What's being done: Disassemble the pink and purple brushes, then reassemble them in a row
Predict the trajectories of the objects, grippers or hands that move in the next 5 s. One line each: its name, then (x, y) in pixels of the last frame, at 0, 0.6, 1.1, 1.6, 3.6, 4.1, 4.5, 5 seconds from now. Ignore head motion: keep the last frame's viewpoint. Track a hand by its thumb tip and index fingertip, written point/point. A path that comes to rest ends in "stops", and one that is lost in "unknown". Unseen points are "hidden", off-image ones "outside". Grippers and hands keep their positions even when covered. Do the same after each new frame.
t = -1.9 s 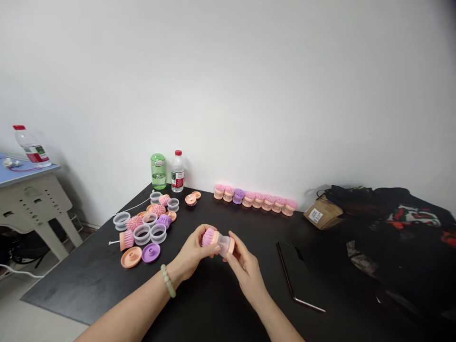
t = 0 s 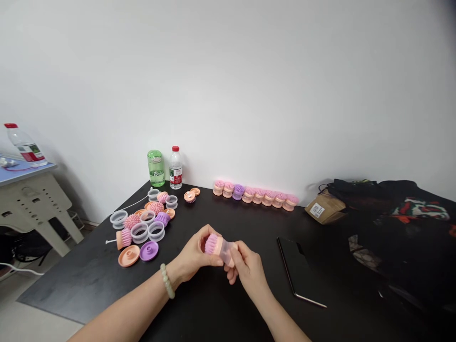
pink brush with clear body and peach cap: (220, 248) (221, 247) (218, 246) (220, 241) (307, 215) (294, 206) stops
clear plastic brush body: (156, 231) (156, 231) (156, 231) (156, 231) (156, 231) (156, 231) (156, 231) (175, 236)
left hand: (227, 263)/(219, 241) (228, 261)/(224, 227) (227, 260)/(221, 237) (223, 253)/(219, 232) unknown
right hand: (227, 245)/(227, 257) (232, 237)/(224, 254) (227, 246)/(224, 238) (227, 249)/(228, 233) (303, 216)/(306, 214) (302, 207)/(305, 205) (281, 217)/(282, 213) (233, 248)/(229, 244)

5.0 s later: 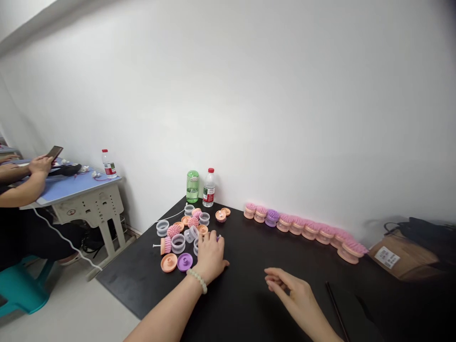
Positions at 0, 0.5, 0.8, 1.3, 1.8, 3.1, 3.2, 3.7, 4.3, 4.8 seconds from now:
purple brush head: (197, 232) (197, 232) (252, 289) (267, 283) (277, 275) (274, 293) (273, 288) (277, 284) (281, 283) (277, 286)
clear plastic brush body: (209, 251) (231, 261) (232, 262) (237, 264) (250, 274) (257, 280) (256, 278) (261, 277) (265, 275) (262, 280)
clear plastic brush body: (194, 233) (209, 237) (223, 243) stops
left hand: (226, 264)/(226, 243) (238, 251)/(237, 239) (233, 279)/(240, 256) (238, 276)/(243, 254) (253, 292)/(253, 268) (271, 291)/(262, 278) (273, 301)/(263, 274) (263, 271)/(257, 274) (264, 277)/(259, 272) (265, 277)/(258, 274)
right hand: (270, 279)/(264, 273) (276, 282)/(271, 261) (257, 309)/(242, 274) (271, 290)/(260, 272) (278, 281)/(281, 262) (267, 301)/(266, 279) (266, 294)/(268, 277) (273, 288)/(271, 271) (276, 285)/(275, 269) (271, 294)/(273, 271)

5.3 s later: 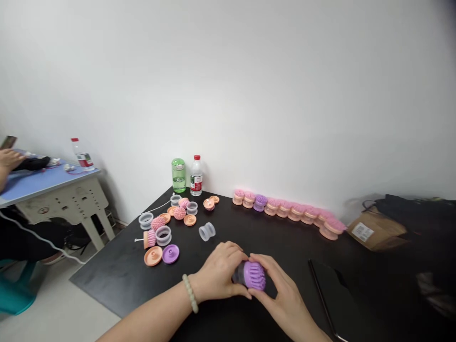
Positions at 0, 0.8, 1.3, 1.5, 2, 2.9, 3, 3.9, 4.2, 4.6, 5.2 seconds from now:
purple brush head: (254, 276) (239, 263) (228, 254) (223, 251) (240, 253) (236, 252) (237, 253) (237, 256) (236, 255) (236, 256) (238, 260)
clear plastic brush body: (240, 274) (237, 274) (234, 275) (233, 275) (249, 270) (250, 264) (250, 265) (252, 264) (252, 262) (252, 263) (254, 269)
purple round cap: (170, 254) (170, 254) (202, 244) (247, 249) (251, 279) (255, 271) (256, 273) (260, 269) (263, 268) (264, 270) (265, 278)
left hand: (261, 301)/(253, 262) (244, 242)/(256, 239) unknown
right hand: (253, 284)/(251, 258) (173, 268)/(167, 252) (199, 249)/(198, 234) (238, 259)/(236, 236) (244, 288)/(250, 250) (242, 277)/(258, 264) (242, 278)/(257, 263) (249, 275)/(256, 263) (254, 279)/(261, 255) (262, 283)/(263, 252) (259, 289)/(264, 258)

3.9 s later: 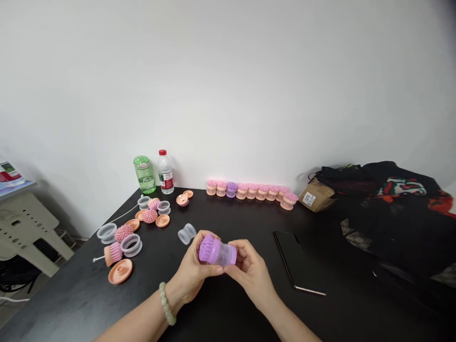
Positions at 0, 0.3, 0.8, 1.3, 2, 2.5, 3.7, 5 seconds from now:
purple brush head: (209, 250) (208, 250) (208, 250) (209, 252) (211, 253) (214, 259) (212, 253) (226, 253)
clear plastic brush body: (224, 254) (224, 252) (224, 253) (225, 258) (223, 259) (230, 262) (227, 255) hidden
purple round cap: (233, 255) (236, 253) (235, 254) (235, 261) (233, 263) (238, 265) (235, 256) hidden
left hand: (227, 271)/(215, 240) (225, 264)/(216, 243) (226, 271)/(212, 245) (226, 274)/(213, 254) (220, 256)/(213, 258) (232, 288)/(222, 252) (230, 272)/(218, 245) (224, 268)/(221, 243)
right hand: (222, 265)/(228, 251) (227, 268)/(232, 242) (234, 269)/(232, 240) (231, 275)/(233, 246) (232, 270)/(230, 250) (234, 264)/(234, 268) (238, 252)/(225, 247) (223, 270)/(222, 250)

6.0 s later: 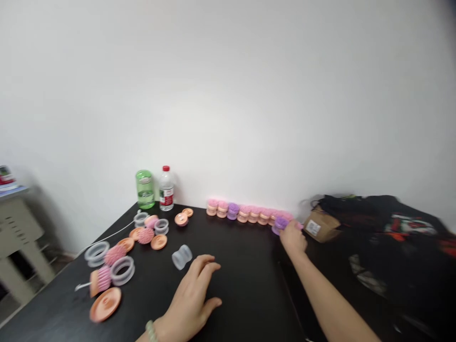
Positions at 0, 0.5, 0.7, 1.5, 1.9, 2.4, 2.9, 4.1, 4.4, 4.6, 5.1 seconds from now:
clear plastic brush body: (182, 256) (182, 256) (182, 256) (187, 259) (155, 233) (157, 236) (175, 247) (214, 295) (215, 300) (217, 296) (218, 295)
pink brush head with peach base: (181, 219) (181, 219) (181, 219) (181, 219) (181, 219) (181, 222) (202, 247) (229, 300) (235, 300) (236, 300) (238, 298)
left hand: (211, 299)/(221, 272) (176, 249)/(177, 238) (165, 248)/(169, 240) (196, 257)/(191, 246) (144, 226)/(155, 227) (147, 227)/(159, 228) (188, 255)/(179, 239) (215, 275)/(222, 287) (218, 319)/(222, 268) (211, 274)/(218, 295) (218, 289)/(222, 289)
right hand: (277, 227)/(285, 225) (233, 267)/(230, 256) (222, 286)/(217, 274) (225, 283)/(219, 271) (184, 257)/(178, 241) (181, 228)/(179, 217) (203, 252)/(198, 243) (222, 311)/(227, 291) (229, 308)/(231, 291) (231, 309)/(233, 288) (232, 307)/(236, 283)

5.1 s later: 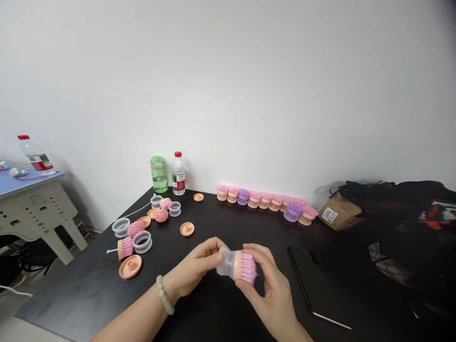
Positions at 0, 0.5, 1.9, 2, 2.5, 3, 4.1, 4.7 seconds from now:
clear plastic brush body: (226, 262) (226, 265) (201, 239) (195, 222) (190, 219) (217, 243) (226, 253) (225, 253)
pink brush head with peach base: (245, 267) (243, 268) (199, 230) (178, 220) (172, 217) (203, 238) (214, 245) (212, 245)
peach round cap: (187, 229) (187, 229) hidden hidden hidden (226, 253) (237, 258) (235, 257)
left hand: (226, 255)/(230, 258) (228, 266)/(229, 254) (209, 240)/(203, 225) (197, 224)/(188, 213) (188, 216)/(185, 214) (214, 242)/(211, 233) (223, 262)/(218, 247) (225, 263)/(216, 249)
right hand: (239, 273)/(243, 255) (238, 275)/(243, 256) (231, 263)/(234, 248) (223, 261)/(225, 247) (183, 234)/(183, 229) (226, 261)/(224, 241) (232, 269)/(238, 243) (230, 270)/(236, 245)

